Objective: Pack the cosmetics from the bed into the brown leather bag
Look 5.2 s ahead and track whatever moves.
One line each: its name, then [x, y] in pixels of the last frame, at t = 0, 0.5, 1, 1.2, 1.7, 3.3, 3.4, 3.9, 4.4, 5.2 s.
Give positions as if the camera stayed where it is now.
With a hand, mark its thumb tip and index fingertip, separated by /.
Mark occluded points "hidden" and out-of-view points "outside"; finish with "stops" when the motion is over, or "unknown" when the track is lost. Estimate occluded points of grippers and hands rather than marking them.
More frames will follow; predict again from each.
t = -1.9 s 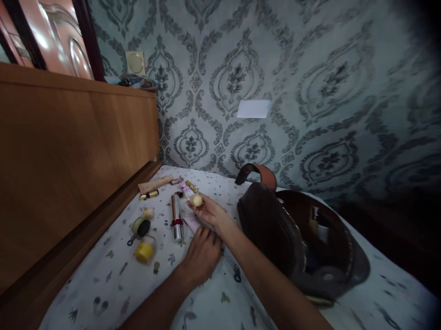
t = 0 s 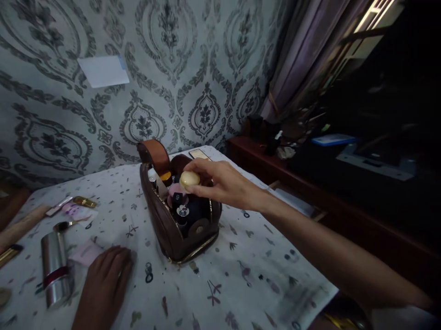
small jar with pale yellow lid: [189, 181] [191, 199] [188, 204] stops
pale green jar with dark lid: outside outside outside outside outside outside outside outside outside [84, 244]
left hand: [130, 267]/[131, 254] [130, 269]/[131, 256] [129, 270]/[131, 257] [129, 269]/[131, 257] [129, 269]/[131, 257] [128, 261]/[125, 259] [127, 260]/[125, 259] [129, 258]/[126, 256] [95, 254]/[93, 242] [72, 260]/[71, 238]
right hand: [186, 190]/[184, 178] [191, 202]/[192, 200] [191, 206]/[194, 207] [192, 207]/[197, 211] [194, 209]/[196, 208] outside outside outside outside [70, 246]/[77, 237]

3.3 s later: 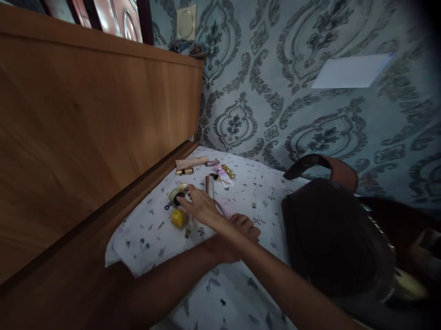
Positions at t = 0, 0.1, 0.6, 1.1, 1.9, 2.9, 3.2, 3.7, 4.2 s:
pale green jar with dark lid: [176, 196] [177, 196] [179, 195] [214, 173] [251, 204] [250, 205] [255, 205] [255, 207] [260, 208]
left hand: [257, 243]/[253, 237] [257, 241]/[253, 237] [258, 241]/[253, 236] [252, 217]/[250, 207] [252, 210]/[247, 194] [237, 193]/[246, 199] [248, 200]/[249, 204] [252, 201]/[251, 208] [271, 222]/[255, 201]
right hand: [179, 198]/[185, 193] [177, 197]/[184, 192] [176, 200]/[182, 191] [216, 174]/[218, 169] [261, 202]/[251, 196] [250, 212]/[250, 197] [259, 210]/[254, 198] [263, 211]/[254, 194] [250, 217]/[255, 191]

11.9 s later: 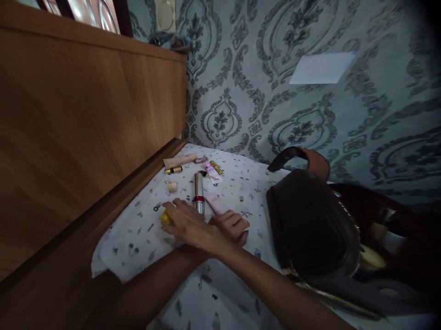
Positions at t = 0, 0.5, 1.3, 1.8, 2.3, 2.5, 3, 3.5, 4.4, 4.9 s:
jar with bright yellow lid: [167, 218] [195, 211] [239, 201] [239, 207] stops
small cream-coloured jar: [172, 187] [172, 187] [173, 183] [174, 180] [207, 186] [214, 191] [220, 195] [185, 190] stops
left hand: [243, 231]/[243, 231] [246, 225]/[244, 216] [184, 187]/[191, 178] [180, 184]/[177, 174] [216, 193]/[208, 179] [223, 197]/[216, 183] [225, 193]/[224, 189] [191, 189]/[188, 187] [197, 190]/[197, 183] [216, 214]/[230, 208]

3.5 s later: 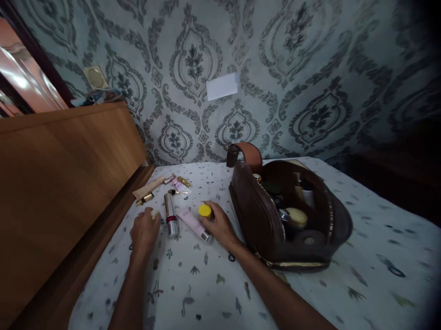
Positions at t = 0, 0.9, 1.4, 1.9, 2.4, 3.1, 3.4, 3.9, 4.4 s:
small foundation bottle with gold cap: [145, 199] [145, 199] [145, 199] [145, 199] [154, 198] [171, 197] [192, 210] [191, 208] [199, 211]
left hand: [158, 214]/[156, 213] [163, 212]/[163, 205] [186, 228]/[197, 217] [151, 201]/[148, 196] unknown
right hand: [203, 217]/[202, 203] [202, 217]/[202, 204] [202, 216]/[202, 203] [203, 217]/[202, 203] [203, 217]/[202, 204] [207, 211]/[202, 201] [192, 217]/[190, 208] [190, 215]/[191, 208] [203, 200]/[197, 199]

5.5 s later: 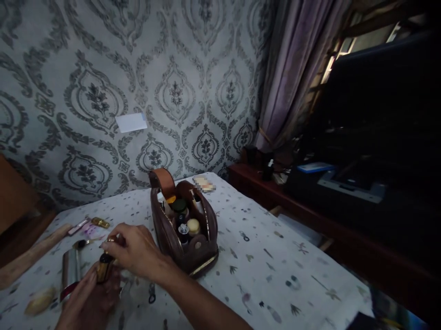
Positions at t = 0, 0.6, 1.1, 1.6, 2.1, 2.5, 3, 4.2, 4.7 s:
small foundation bottle with gold cap: [106, 262] [119, 240] [129, 232] [168, 205] [182, 198] [179, 202] [186, 190] hidden hidden
left hand: [99, 269]/[107, 262] [114, 246]/[118, 240] [120, 245]/[135, 243] [161, 246]/[171, 229] [161, 246]/[174, 228] [163, 252]/[171, 230] [163, 268]/[157, 246] stops
right hand: [101, 248]/[103, 246] [115, 227]/[118, 231] [128, 216]/[132, 222] [170, 184]/[175, 195] [184, 180]/[186, 189] [178, 187]/[179, 193] [187, 182]/[187, 188] [166, 195]/[163, 194] [167, 202]/[161, 202]

